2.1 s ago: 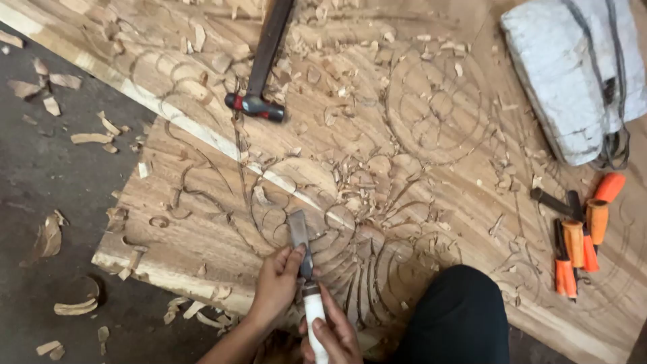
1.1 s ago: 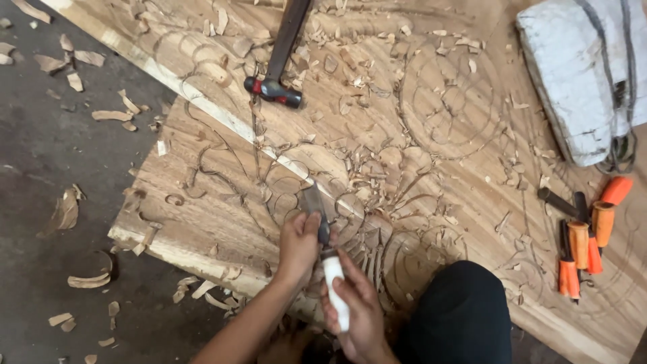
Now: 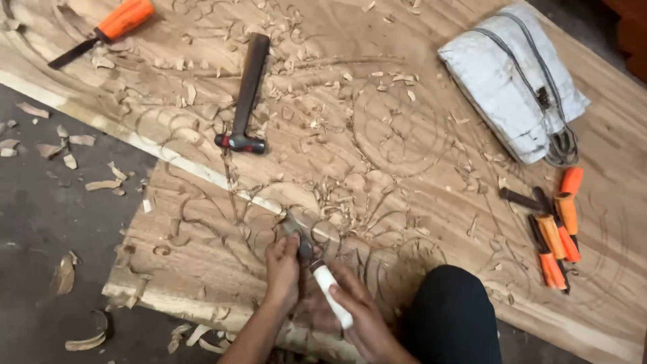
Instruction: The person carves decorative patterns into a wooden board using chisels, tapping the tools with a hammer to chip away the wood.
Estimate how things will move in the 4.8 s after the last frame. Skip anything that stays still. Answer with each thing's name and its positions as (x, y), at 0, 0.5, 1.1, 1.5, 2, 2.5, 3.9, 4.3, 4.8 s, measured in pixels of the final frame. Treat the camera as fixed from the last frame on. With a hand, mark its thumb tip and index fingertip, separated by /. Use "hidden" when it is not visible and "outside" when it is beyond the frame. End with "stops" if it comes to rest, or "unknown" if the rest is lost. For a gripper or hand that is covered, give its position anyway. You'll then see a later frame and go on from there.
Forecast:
white-handled flat chisel: (316, 265) (308, 292) (308, 288) (308, 275) (317, 282) (314, 284) (303, 279) (302, 274) (301, 269)
left hand: (292, 228)/(304, 235) (296, 261)/(302, 273) (293, 255)/(303, 263) (296, 243)/(305, 250) (288, 265)/(304, 270) (296, 256)/(308, 266) (290, 249)/(300, 261) (290, 244)/(301, 255) (287, 239)/(299, 247)
right hand: (333, 287)/(328, 263) (316, 320)/(316, 293) (314, 320)/(315, 284) (316, 301)/(314, 270) (341, 304)/(325, 270) (325, 315)/(323, 280) (308, 310)/(312, 276) (305, 303)/(310, 271) (304, 297)/(310, 260)

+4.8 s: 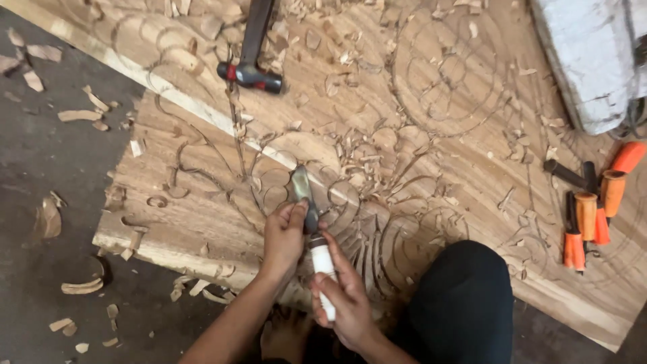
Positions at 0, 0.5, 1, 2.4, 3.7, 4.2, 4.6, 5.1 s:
white-handled flat chisel: (316, 241) (319, 258) (319, 245) (304, 244) (320, 260) (321, 256) (315, 251) (312, 268)
left hand: (304, 203)/(315, 213) (309, 221)/(310, 237) (308, 208)/(315, 222) (299, 207)/(309, 218) (310, 222)/(314, 232) (316, 212)/(316, 220) (313, 203)/(315, 212) (301, 224)/(308, 234)
right hand: (319, 277)/(328, 232) (321, 297)/(329, 254) (320, 283)/(327, 240) (299, 283)/(318, 240) (319, 297)/(326, 251) (320, 286)/(325, 249) (314, 280)/(322, 243) (314, 302)/(317, 255)

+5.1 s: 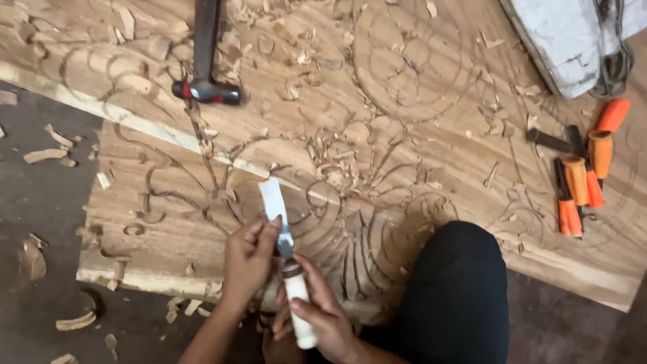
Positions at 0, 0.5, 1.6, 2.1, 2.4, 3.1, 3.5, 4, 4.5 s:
white-handled flat chisel: (290, 267) (298, 265) (295, 252) (279, 259) (275, 256) (267, 228) (357, 237) (306, 259) (294, 264)
left hand: (275, 224)/(284, 233) (289, 219)/(289, 234) (287, 201)/(295, 213) (218, 330)/(210, 294) (253, 329)/(241, 295) (252, 313)/(240, 257) (269, 181)/(262, 158) (266, 204)/(262, 223) (284, 224)/(289, 238)
right hand: (294, 300)/(296, 254) (307, 280)/(306, 248) (301, 266)/(302, 237) (285, 272)/(289, 238) (273, 273)/(282, 236) (269, 239)/(274, 207) (364, 255)/(364, 219) (311, 275)/(311, 239) (299, 279)/(299, 245)

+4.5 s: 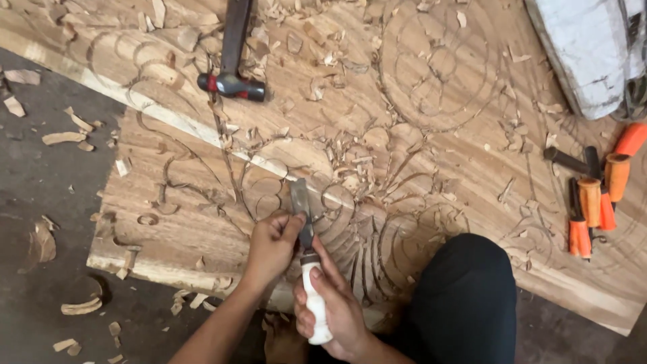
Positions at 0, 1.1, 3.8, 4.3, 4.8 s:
white-handled flat chisel: (309, 258) (305, 251) (438, 177) (446, 177) (400, 241)
right hand: (316, 273)/(315, 239) (310, 268)/(314, 234) (402, 168)/(453, 173) (407, 176)/(439, 179) (383, 260)/(398, 236)

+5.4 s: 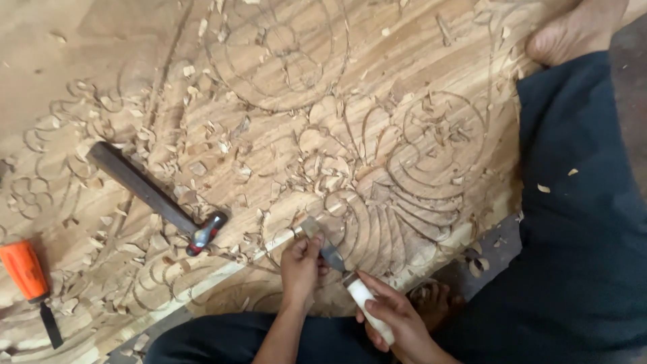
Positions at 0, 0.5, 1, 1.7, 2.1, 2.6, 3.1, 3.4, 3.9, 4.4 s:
white-handled flat chisel: (349, 279) (342, 279) (342, 290) (351, 286) (356, 279) (342, 283) (309, 296) (350, 285) (336, 276) (336, 284)
left hand: (321, 236)/(327, 251) (314, 233)/(323, 245) (312, 235)/(320, 247) (316, 247)/(325, 256) (323, 240)/(327, 251) (311, 237)/(318, 245) (272, 254)/(281, 258) (320, 243)/(324, 260) (305, 233)/(316, 247) (299, 243)/(308, 252)
right hand: (369, 304)/(361, 276) (360, 302)/(353, 275) (354, 312)/(349, 280) (366, 315)/(359, 282) (376, 300)/(363, 274) (353, 307)/(347, 276) (340, 325)/(336, 282) (368, 315)/(358, 280) (354, 302)/(345, 269) (349, 315)/(343, 274)

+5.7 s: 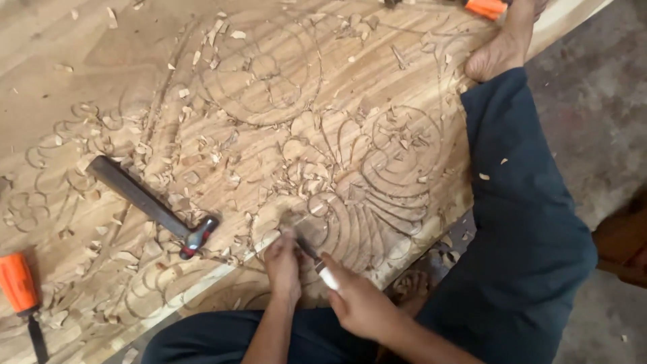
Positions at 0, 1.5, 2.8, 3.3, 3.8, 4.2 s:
white-handled flat chisel: (317, 265) (379, 164) stops
ball-peen hammer: (152, 206) (152, 206) (152, 206) (152, 206) (152, 206) (185, 166)
dark all-metal gouge: hidden outside outside (389, 62) outside (50, 259)
left hand: (288, 231)/(299, 238) (333, 239)/(316, 203) unknown
right hand: (330, 293)/(324, 251) (433, 122)/(433, 109) (467, 9)/outside (384, 73)/(376, 52) (159, 217)/(125, 233) (174, 191)/(165, 191)

